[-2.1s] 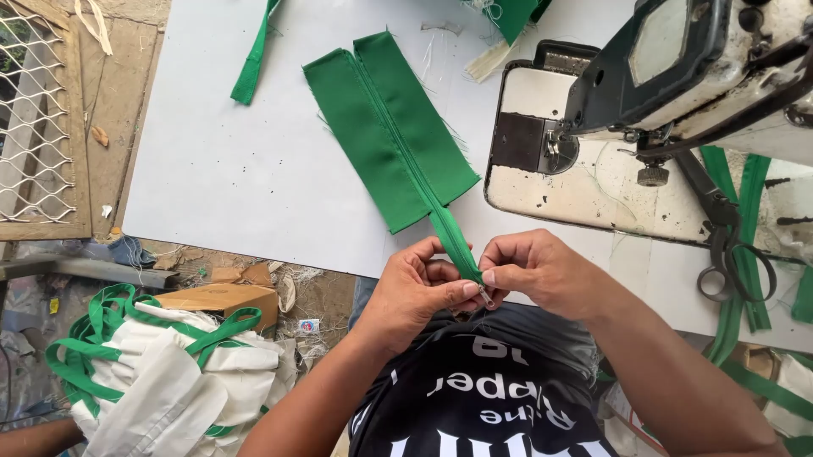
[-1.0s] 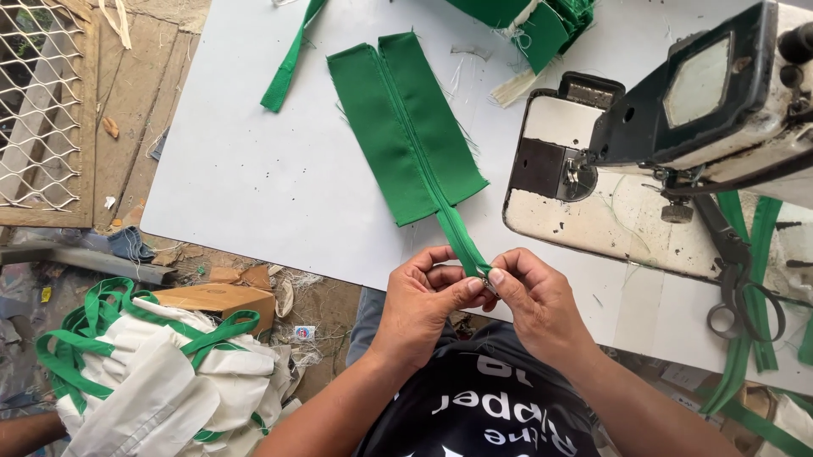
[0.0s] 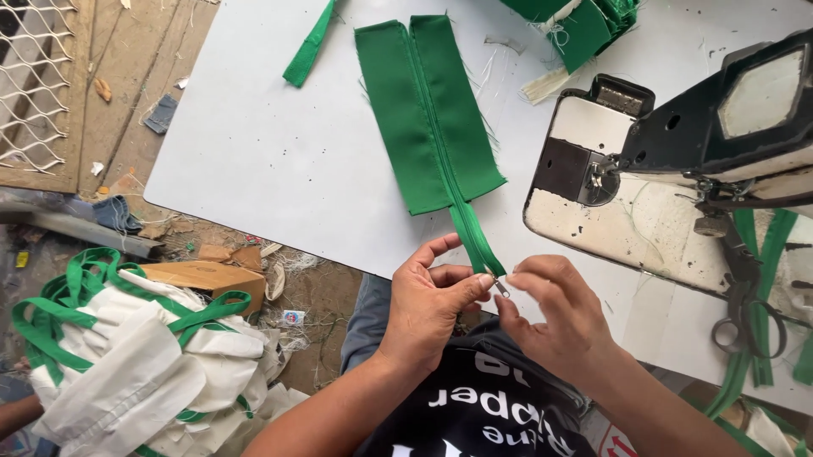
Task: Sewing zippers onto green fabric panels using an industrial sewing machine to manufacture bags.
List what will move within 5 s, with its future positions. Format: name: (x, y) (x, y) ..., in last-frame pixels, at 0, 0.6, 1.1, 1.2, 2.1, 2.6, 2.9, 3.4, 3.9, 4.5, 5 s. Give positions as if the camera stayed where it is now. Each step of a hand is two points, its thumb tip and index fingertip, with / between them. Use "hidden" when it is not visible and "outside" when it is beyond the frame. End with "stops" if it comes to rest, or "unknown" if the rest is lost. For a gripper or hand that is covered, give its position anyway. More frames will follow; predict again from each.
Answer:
green fabric panel with zipper: (429, 117) (431, 133) (433, 139) (433, 140) (433, 136) (432, 135) (432, 137) (432, 121) (427, 113) (431, 111) (423, 110)
metal zipper slider: (500, 287) (501, 293) (503, 295) (503, 295) (506, 299) (504, 299) (500, 293) (494, 283) (472, 276) (474, 274) (467, 260)
left hand: (493, 277)/(466, 238) (500, 280)/(484, 271) (504, 287)/(490, 290) (504, 289)/(486, 293) (505, 282)/(494, 256) (503, 279)/(494, 255) (502, 281)/(488, 254) (474, 299)/(464, 255) (487, 334)/(464, 291) (500, 325)/(471, 283) (478, 294)/(471, 295)
right hand: (500, 295)/(511, 279) (511, 296)/(507, 291) (508, 304)/(507, 295) (510, 302)/(508, 299) (515, 297)/(511, 303) (515, 292)/(508, 304) (511, 291)/(506, 303) (501, 282)/(495, 282) (472, 270)/(476, 271) (482, 272)/(478, 268) (468, 255)/(465, 254)

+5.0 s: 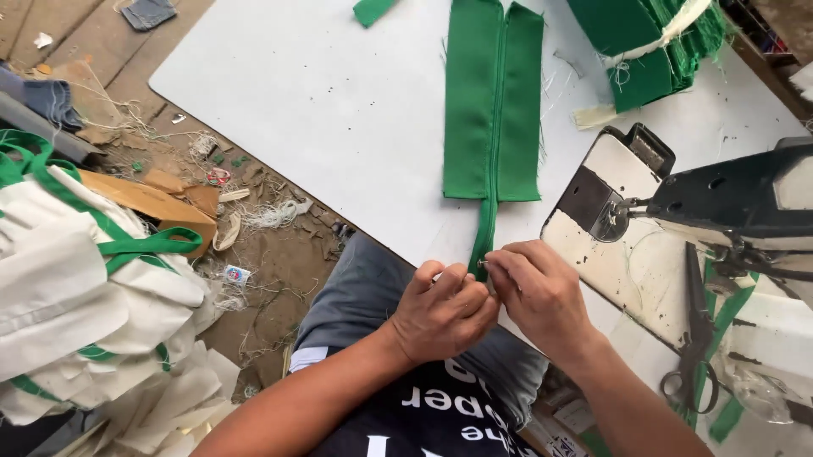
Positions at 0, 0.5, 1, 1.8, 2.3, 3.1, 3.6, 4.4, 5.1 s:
green fabric panel with zipper: (493, 104) (493, 108) (496, 130) (476, 174) (489, 162) (457, 203) (467, 207) stops
metal zipper slider: (483, 265) (491, 161) (501, 46) (466, 64) (443, 90) (408, 130) stops
long green fabric strip: (373, 9) (373, 9) (373, 9) (373, 9) (373, 9) (373, 9) (373, 9) outside (489, 212)
left hand: (493, 301)/(481, 300) (498, 330)/(488, 292) (501, 327)/(491, 313) (478, 224)/(479, 181) (485, 120)/(519, 89) (471, 234)/(486, 177) (515, 342)/(533, 262) (437, 77)/(435, 71) (521, 264)/(488, 236)
right hand: (488, 260)/(485, 258) (490, 250)/(487, 253) (509, 41)/(511, 53) (484, 75)/(470, 64) (459, 235)/(505, 174) (496, 349)/(564, 286) (528, 374)/(590, 321) (576, 351)/(598, 324) (525, 371)/(522, 356)

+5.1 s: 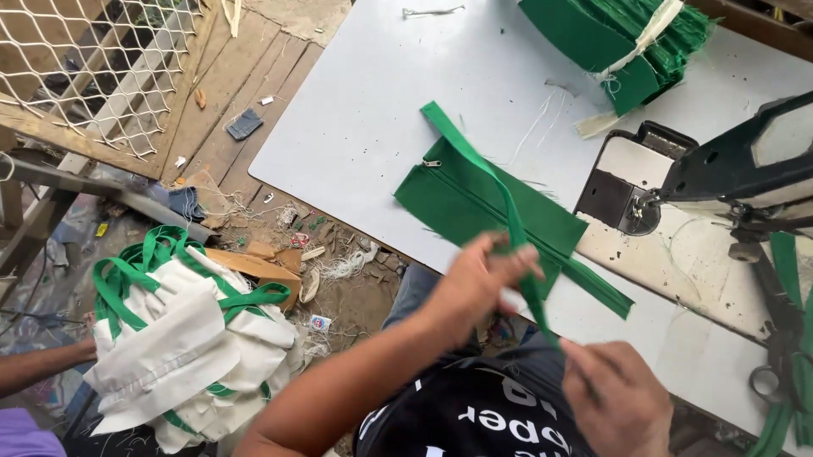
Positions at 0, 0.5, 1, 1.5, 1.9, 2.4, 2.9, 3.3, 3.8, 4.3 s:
long green fabric strip: (511, 216) (514, 232) (520, 238) (493, 278) (492, 263) (516, 267) (483, 279) (492, 277) (499, 285) (596, 345)
left hand: (534, 249)/(516, 237) (454, 163)/(419, 144) (427, 183)/(422, 174) (459, 206)/(450, 186) (588, 345)/(606, 326) (589, 336)/(593, 329) (461, 289)/(443, 274) (408, 233)/(403, 195) (449, 270)/(448, 257) (445, 364)/(457, 352)
right hand: (570, 356)/(563, 341) (612, 353)/(610, 349) (636, 353)/(631, 362) (558, 420)/(559, 405) (615, 353)/(612, 365) (590, 380)/(617, 337) (552, 371)/(578, 334) (553, 369)/(583, 334) (570, 365)/(593, 336) (688, 338)/(694, 346)

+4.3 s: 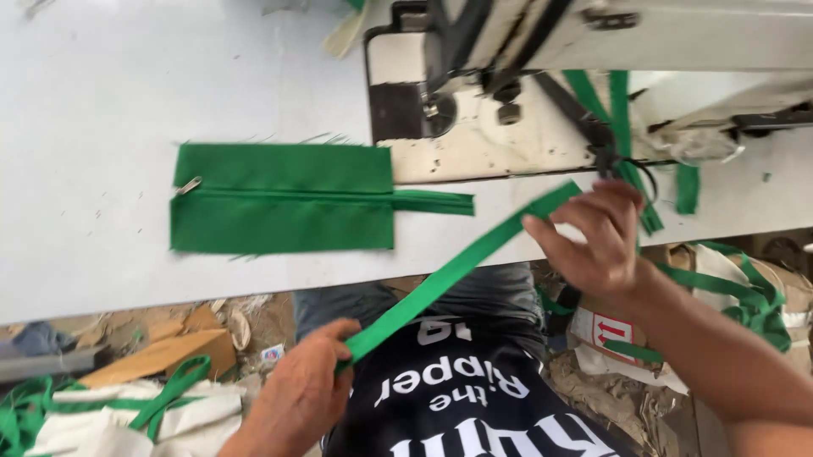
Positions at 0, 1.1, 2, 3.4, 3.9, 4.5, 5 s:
green fabric panel with zipper: (283, 198) (283, 198) (283, 198) (283, 198) (283, 198) (286, 192) (245, 152)
long green fabric strip: (451, 273) (481, 207) (496, 189) (603, 148) stops
short green fabric strip: hidden hidden hidden (415, 190) (414, 187) (412, 188) (369, 154)
black scissors: (600, 137) (660, 172) (591, 270) (611, 109) (600, 109) stops
left hand: (342, 370)/(342, 355) (466, 310)/(470, 313) (472, 293)/(475, 312) (440, 205)/(449, 168) (436, 202)/(455, 181) (432, 204)/(450, 182) (394, 164)/(398, 168)
right hand: (526, 212)/(530, 220) (678, 220)/(661, 198) (622, 327)/(612, 301) (580, 151)/(629, 103) (507, 214)/(504, 205) (471, 252)/(475, 206) (432, 230)/(437, 167)

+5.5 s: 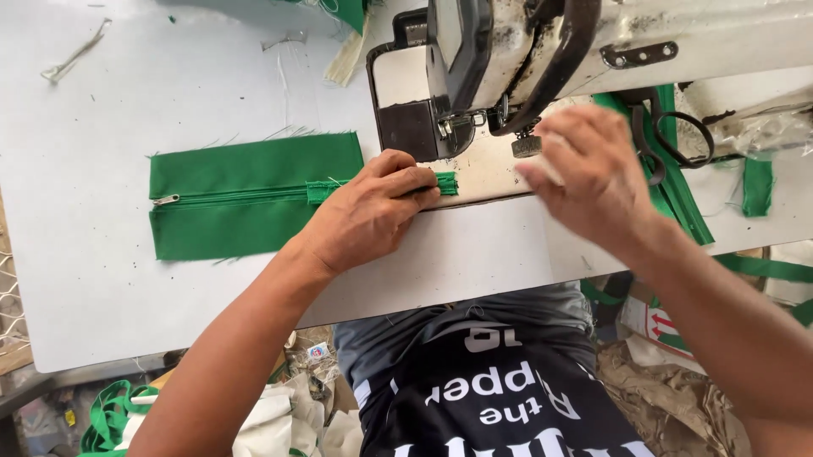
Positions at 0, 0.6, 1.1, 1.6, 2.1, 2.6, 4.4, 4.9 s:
green fabric panel with zipper: (258, 197) (258, 196) (267, 194) (264, 195) (260, 173) (254, 178) (249, 161) (228, 150)
short green fabric strip: (379, 189) (380, 188) (376, 186) (377, 184) (376, 146) (373, 147) (327, 138) (323, 141)
left hand: (419, 200)/(435, 197) (428, 200)/(437, 198) (366, 193)/(374, 188) (380, 192)/(379, 188) (430, 155)/(430, 155) (433, 154)/(436, 154) (428, 136)/(443, 136) (422, 125)/(436, 132)
right hand: (520, 171)/(546, 157) (460, 238)/(457, 193) (459, 245)/(457, 197) (456, 245)/(456, 197) (464, 208)/(452, 150) (462, 205)/(453, 149) (746, 158)/(784, 142) unknown

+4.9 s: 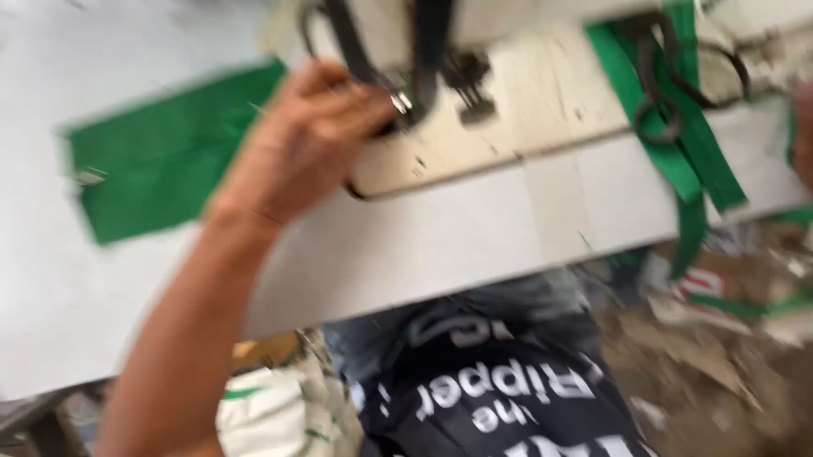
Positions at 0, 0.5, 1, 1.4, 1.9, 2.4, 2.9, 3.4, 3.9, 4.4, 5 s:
green fabric panel with zipper: (175, 155) (199, 169) (198, 165) (202, 200) (177, 208) (147, 251) (160, 244) (144, 253) (171, 241) (149, 248) (167, 256)
short green fabric strip: (257, 139) (259, 141) (264, 140) (275, 166) (310, 212) (281, 273) (287, 271) (277, 274) (306, 270) (297, 275) (408, 345)
black scissors: (648, 51) (648, 51) (648, 51) (648, 51) (648, 60) (559, 263) (504, 269) (549, 240) (691, 86) (550, 195) (550, 195)
left hand: (374, 105)/(394, 110) (365, 113)/(401, 102) (374, 127)/(401, 114) (384, 148)/(393, 164) (357, 226)/(378, 225) (330, 296)/(335, 300) (321, 284)/(338, 293) (321, 297)/(334, 295) (292, 263)/(237, 226) (281, 267)/(255, 264) (344, 269)/(360, 269)

